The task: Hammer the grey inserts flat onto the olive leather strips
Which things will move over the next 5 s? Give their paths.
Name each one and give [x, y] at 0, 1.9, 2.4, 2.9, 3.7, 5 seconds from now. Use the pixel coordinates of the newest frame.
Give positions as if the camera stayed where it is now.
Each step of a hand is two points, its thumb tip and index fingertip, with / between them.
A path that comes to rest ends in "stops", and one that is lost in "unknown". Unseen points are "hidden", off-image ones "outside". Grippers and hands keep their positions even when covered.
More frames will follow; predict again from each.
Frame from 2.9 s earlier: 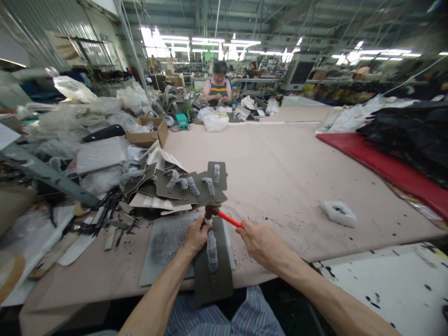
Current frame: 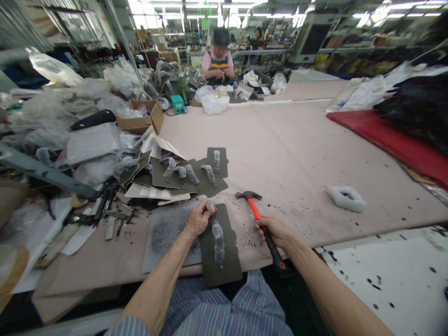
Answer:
red-handled claw hammer: [259, 220] hidden [242, 196] stops
small metal punch: [209, 206] hidden [187, 211] [189, 211] [196, 198] [209, 204]
olive leather panel with wrapped grey handle: [217, 161] [217, 161] [217, 161] hidden hidden [216, 242]

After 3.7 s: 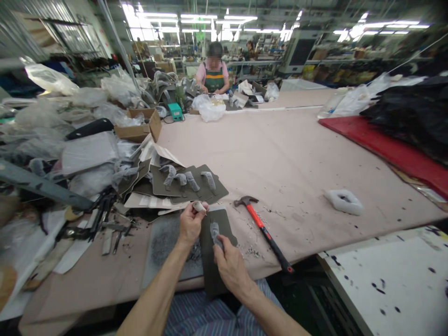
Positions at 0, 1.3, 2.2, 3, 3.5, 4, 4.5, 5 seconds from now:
red-handled claw hammer: [260, 224] [260, 224] [240, 211] [263, 225] stops
small metal punch: [198, 206] [212, 212] [214, 218] [213, 217] [183, 199] [211, 216] [213, 215] [215, 217]
olive leather panel with wrapped grey handle: hidden [221, 251] [221, 255] [221, 255] [215, 241] [224, 258] [222, 256] [223, 254]
left hand: [206, 210]/[202, 205] [216, 215]/[216, 212] [215, 220]/[218, 218] [216, 221]/[218, 217] [196, 204]/[191, 199] [217, 217]/[214, 215] [219, 218]/[219, 216] [220, 221]/[221, 218]

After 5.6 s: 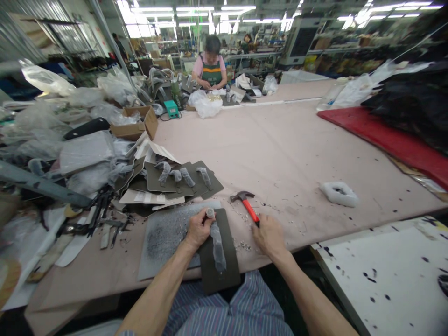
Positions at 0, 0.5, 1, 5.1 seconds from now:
red-handled claw hammer: [254, 217] [254, 200] [234, 224] [198, 211]
right hand: [255, 225]/[256, 220] [251, 212]/[253, 222] [245, 226]/[249, 235] unknown

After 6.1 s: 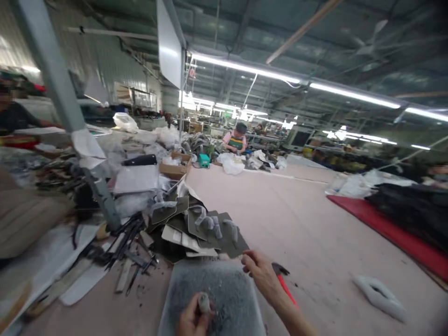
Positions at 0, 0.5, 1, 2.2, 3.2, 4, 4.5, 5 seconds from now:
red-handled claw hammer: [286, 289] [286, 289] [286, 289] [286, 289] [311, 308] [281, 287] [287, 282] [298, 304]
small metal punch: [204, 302] [192, 272] [200, 273] [234, 265] [239, 271] [240, 278] [240, 274] [228, 255]
olive leather panel with wrapped grey handle: [233, 232] [222, 232] hidden [242, 326] [249, 331] [249, 331] [249, 331] [245, 314]
left hand: [209, 303]/[209, 295] [201, 275]/[200, 273] [207, 279]/[207, 274] [242, 270]/[236, 265] [243, 277]/[244, 275] [241, 281]/[243, 279] [242, 281]/[244, 276] [238, 259]/[231, 255]
right hand: [243, 255]/[238, 256] [227, 230]/[229, 222] unknown

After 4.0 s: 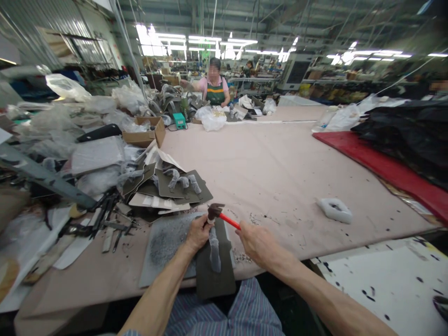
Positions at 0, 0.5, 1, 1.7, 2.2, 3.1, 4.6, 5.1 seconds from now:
red-handled claw hammer: [232, 222] [249, 216] [258, 229] [258, 229] [256, 227] [289, 190] [258, 233] [258, 233]
small metal punch: [211, 220] [210, 218] [191, 206] [207, 216] [208, 214] [213, 217] [175, 235] [178, 232]
olive leather panel with wrapped grey handle: [215, 256] [215, 256] [211, 244] [218, 253] [219, 253] [219, 253] hidden hidden
left hand: [211, 222]/[214, 220] [212, 223]/[214, 218] [200, 207]/[196, 205] [213, 217]/[211, 214] [213, 217]/[213, 215] [215, 223]/[217, 219] [186, 233]/[187, 228] [187, 235]/[186, 227]
right hand: [237, 226]/[241, 232] [239, 232]/[234, 218] [219, 243]/[216, 239] [210, 242]/[213, 237] [257, 237]/[259, 234] [267, 211]/[263, 219] unknown

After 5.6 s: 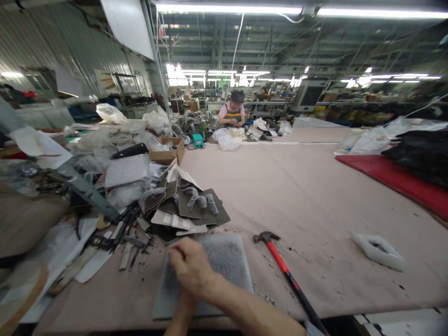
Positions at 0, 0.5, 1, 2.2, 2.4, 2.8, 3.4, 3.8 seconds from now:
red-handled claw hammer: [284, 269] [284, 269] [284, 269] [284, 269] [284, 269] [277, 256] [270, 236] [290, 223]
small metal punch: [198, 255] [199, 252] [196, 252] [221, 238] [222, 239] [224, 241] stops
olive leather panel with wrapped grey handle: [213, 205] [209, 206] [235, 256] [231, 284] stops

